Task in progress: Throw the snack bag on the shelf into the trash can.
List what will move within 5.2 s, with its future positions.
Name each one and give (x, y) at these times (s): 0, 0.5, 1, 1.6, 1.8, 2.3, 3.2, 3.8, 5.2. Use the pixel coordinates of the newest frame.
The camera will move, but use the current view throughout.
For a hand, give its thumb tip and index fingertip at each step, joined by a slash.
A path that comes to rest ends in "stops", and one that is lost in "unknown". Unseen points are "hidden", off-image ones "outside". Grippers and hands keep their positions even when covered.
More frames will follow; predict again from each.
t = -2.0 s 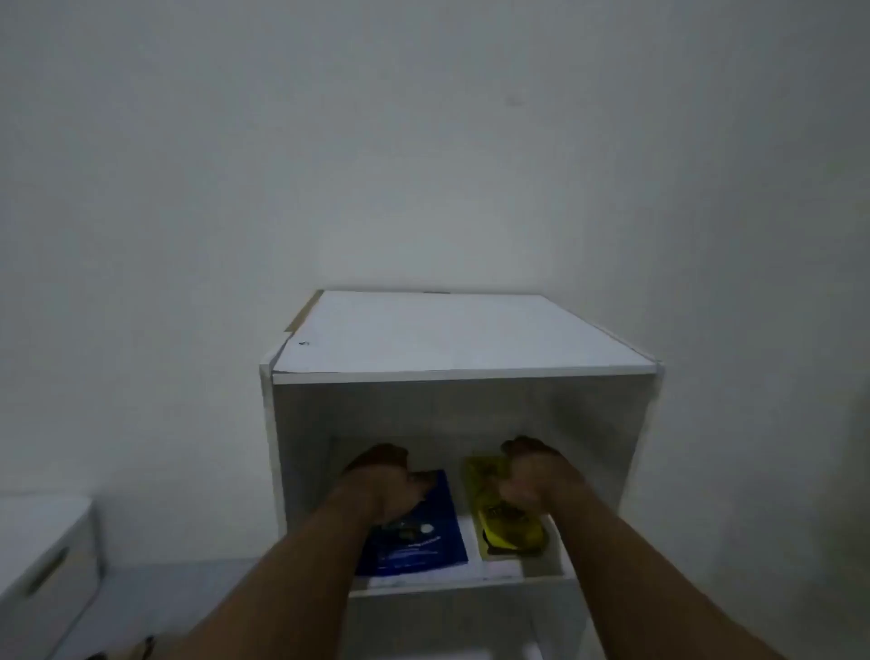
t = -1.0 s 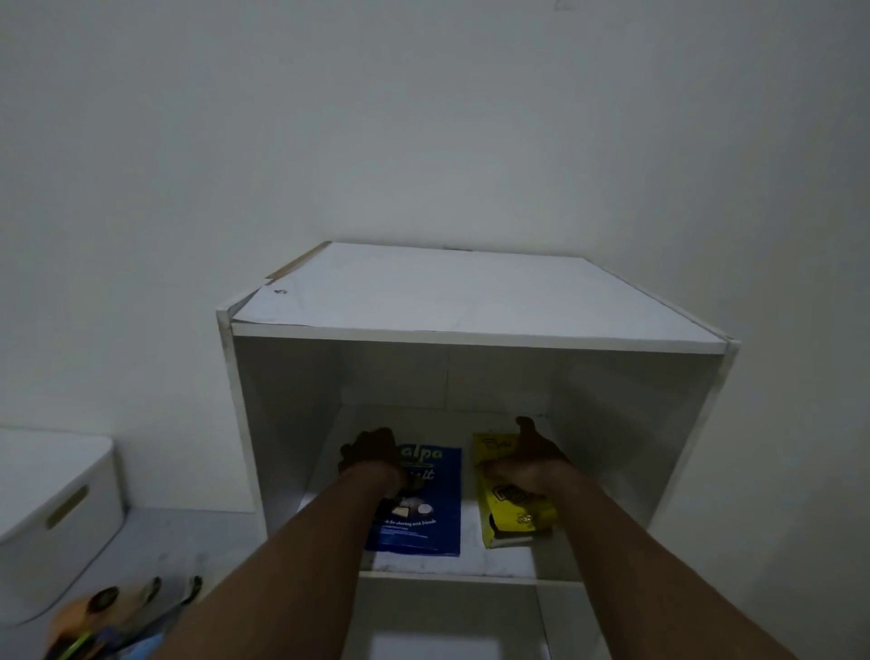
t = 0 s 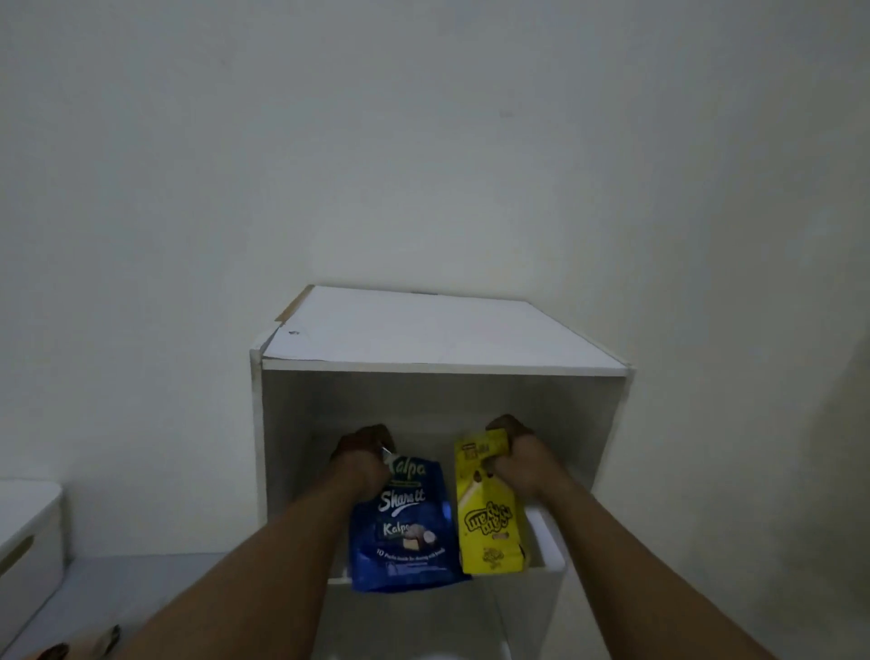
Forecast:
blue Kalpa snack bag: (404, 524) (466, 550) outside outside outside outside stops
yellow snack bag: (488, 506) (612, 607) outside outside outside outside stops
left hand: (390, 472)/(394, 456) (447, 532)/(469, 488) outside outside outside outside outside outside outside
right hand: (495, 470)/(490, 439) (630, 606)/(626, 544) outside outside outside outside outside outside outside

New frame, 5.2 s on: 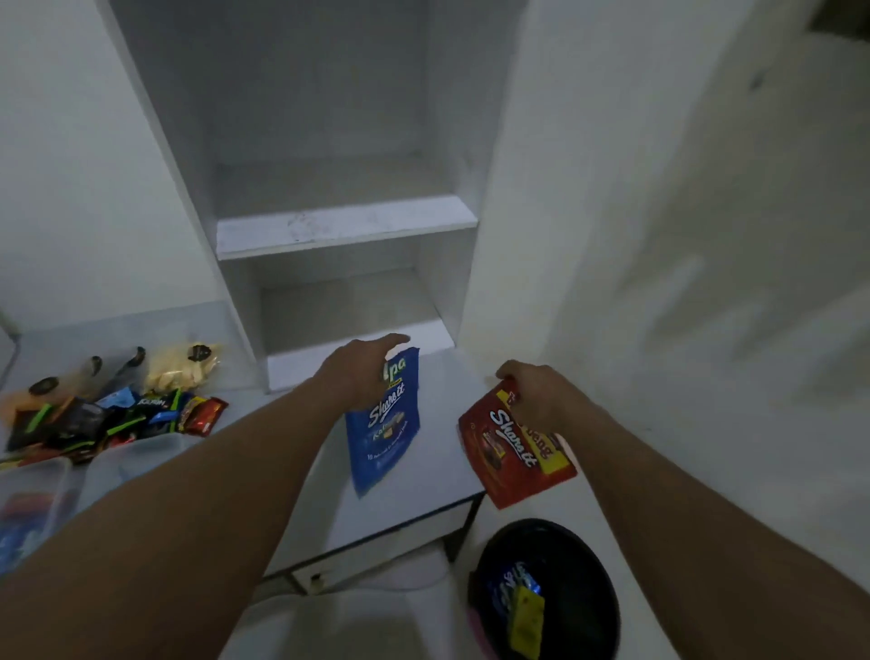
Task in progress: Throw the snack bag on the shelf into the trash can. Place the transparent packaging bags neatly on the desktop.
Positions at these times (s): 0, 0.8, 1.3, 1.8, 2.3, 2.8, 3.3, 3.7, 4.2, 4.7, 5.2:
blue Kalpa snack bag: (385, 419) (569, 556) (526, 572) (521, 611) (521, 611) hidden hidden hidden hidden hidden hidden
red Beng-Beng snack bag: (514, 445) (666, 618) (617, 617) hidden hidden hidden hidden hidden hidden hidden hidden
clear bag of orange snacks: (29, 400) (29, 400) (29, 400) (29, 400) (29, 400) (29, 400) (29, 400) (29, 400) (41, 391) (53, 382) (65, 373)
left hand: (388, 382)/(406, 343) (584, 532)/(607, 491) (550, 558)/(560, 523) (598, 517)/(583, 483) (566, 426)/(524, 385) (86, 336)/(51, 270) outside outside (2, 325)/outside (40, 363)/(45, 338) (32, 345)/(40, 336)
right hand: (520, 404)/(499, 372) (690, 591)/(690, 563) (629, 593)/(627, 578) (651, 552)/(661, 548) (644, 459)/(673, 424) (284, 353)/(361, 299) outside/(62, 213) outside/(62, 233) (35, 312)/(86, 288) (72, 362)/(91, 353) (76, 343)/(73, 347)

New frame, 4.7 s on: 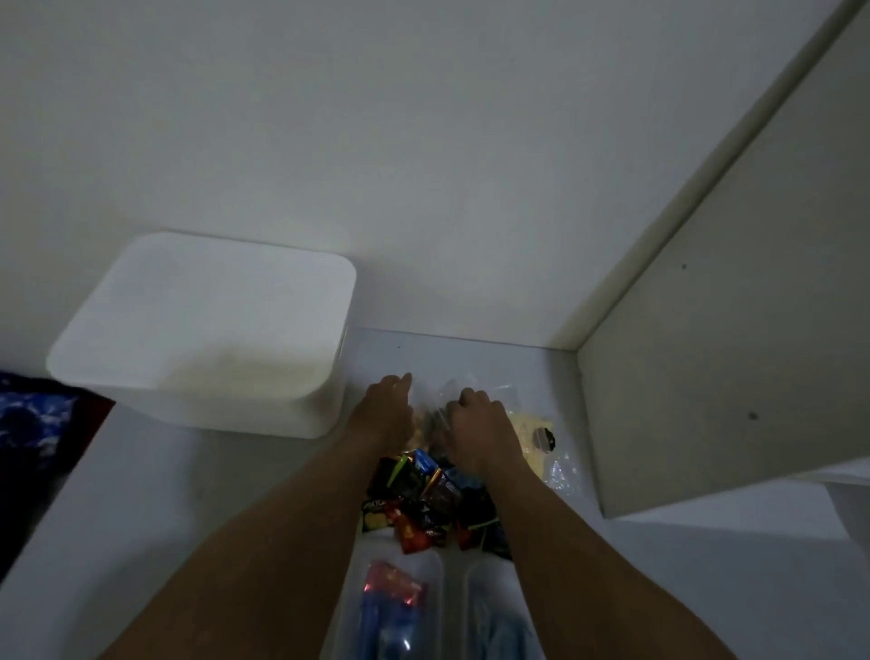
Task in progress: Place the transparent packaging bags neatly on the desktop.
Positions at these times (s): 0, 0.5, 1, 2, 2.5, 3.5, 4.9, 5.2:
clear bag of orange snacks: (408, 432) (421, 421) (451, 422) (506, 275) (502, 212) (534, 191) (558, 177) (604, 185)
left hand: (407, 408)/(407, 371) (408, 389)/(414, 377) (418, 363)/(427, 363) (531, 12)/(510, 48) outside outside outside outside
right hand: (448, 430)/(455, 414) (457, 412)/(455, 415) (505, 361)/(499, 363) (659, 43)/(645, 79) outside outside/(664, 11) outside/(734, 0) outside

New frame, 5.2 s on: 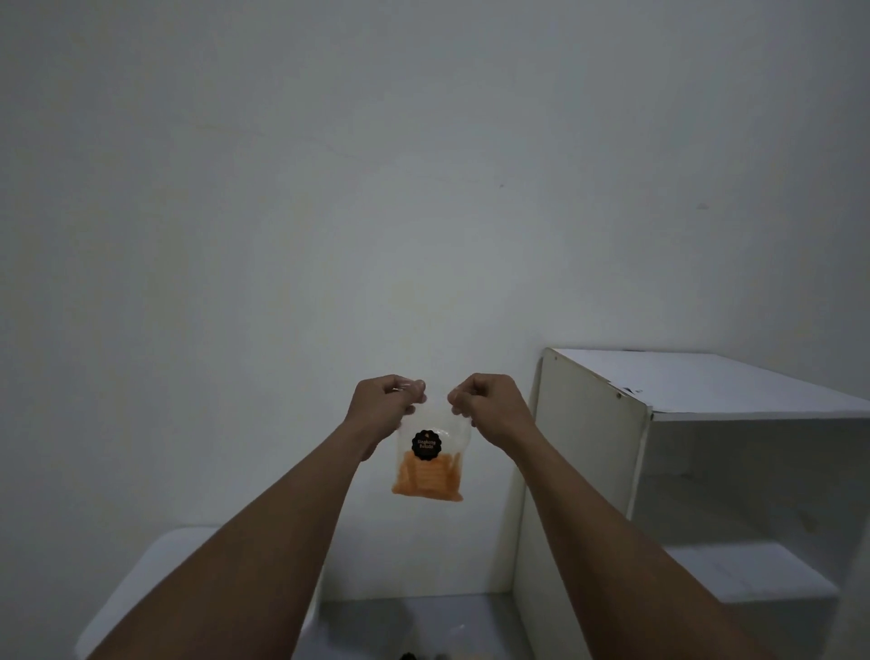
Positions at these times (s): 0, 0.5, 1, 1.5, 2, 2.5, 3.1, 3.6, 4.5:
clear bag of orange snacks: (428, 453) (417, 460) (422, 487) (371, 521) (406, 532) (395, 563) (384, 584) stops
clear bag of golden nuggets: outside outside outside outside outside outside outside outside (399, 637)
left hand: (423, 381)/(419, 392) (415, 407)/(418, 409) (404, 434)/(409, 436) (386, 454)/(395, 462) (383, 505)/(385, 492) (379, 549)/(379, 554) (364, 573)/(365, 582) (395, 621)/(404, 619) (383, 607)/(391, 609)
right hand: (454, 398)/(452, 403) (429, 411)/(433, 420) (426, 448)/(417, 451) (419, 466)/(408, 475) (443, 502)/(425, 505) (419, 547)/(413, 553) (411, 571)/(411, 572) (421, 618)/(435, 606) (432, 621)/(436, 624)

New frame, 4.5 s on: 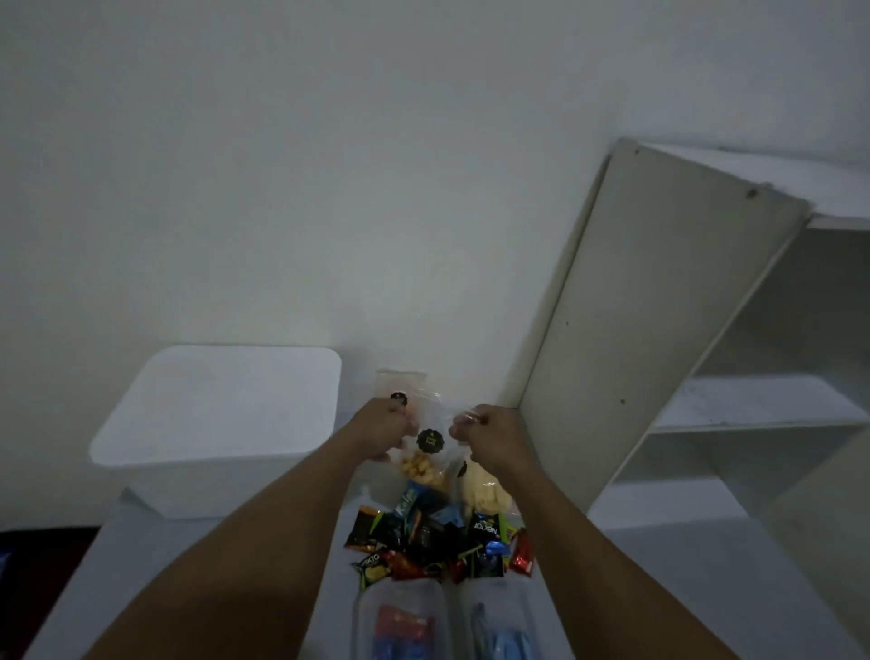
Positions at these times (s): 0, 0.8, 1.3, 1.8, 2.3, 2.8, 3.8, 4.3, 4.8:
clear bag of golden nuggets: (427, 450) (427, 337) (451, 281) (438, 269) (447, 265) (452, 262) (451, 256) (434, 268) (437, 274)
left hand: (408, 425)/(417, 427) (421, 255)/(424, 258) (443, 189)/(441, 200) (443, 172)/(443, 184) (455, 177)/(455, 182) (451, 166)/(449, 179) (447, 153)/(431, 171) (448, 179)/(439, 196) (439, 199)/(440, 204)
right hand: (461, 438)/(467, 442) (464, 264)/(459, 273) (480, 202)/(478, 209) (477, 189)/(475, 196) (483, 193)/(479, 203) (486, 174)/(482, 184) (501, 176)/(489, 189) (471, 197)/(457, 213) (463, 211)/(456, 221)

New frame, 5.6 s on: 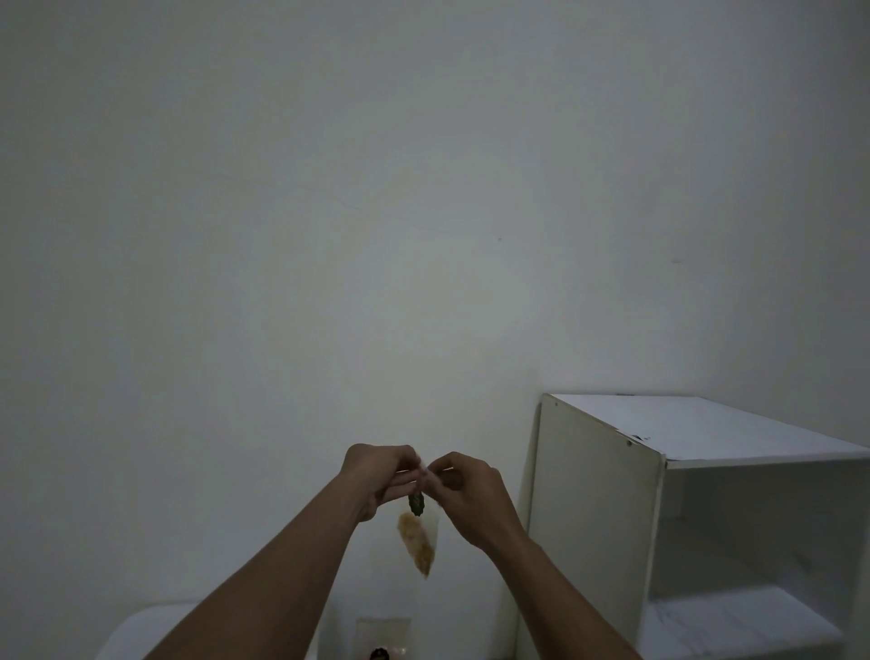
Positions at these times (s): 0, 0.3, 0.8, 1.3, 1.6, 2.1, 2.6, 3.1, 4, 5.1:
clear bag of golden nuggets: (417, 521) (407, 522) (418, 535) (386, 591) (403, 628) (444, 641) outside outside outside outside
clear bag of dark snacks: hidden hidden hidden outside outside outside outside outside outside (423, 615)
left hand: (418, 466)/(419, 468) (425, 474)/(424, 472) (422, 480)/(426, 481) (395, 532)/(401, 536) (408, 549)/(411, 558) (427, 625)/(431, 617) (435, 637)/(433, 645) (430, 654)/(431, 658) outside (414, 539)/(414, 542)
right hand: (420, 474)/(426, 477) (425, 472)/(430, 482) (440, 496)/(431, 503) (423, 544)/(414, 552) (417, 577)/(430, 582) (466, 620)/(457, 617) (468, 627)/(471, 634) (464, 637)/(465, 647) outside (446, 553)/(445, 554)

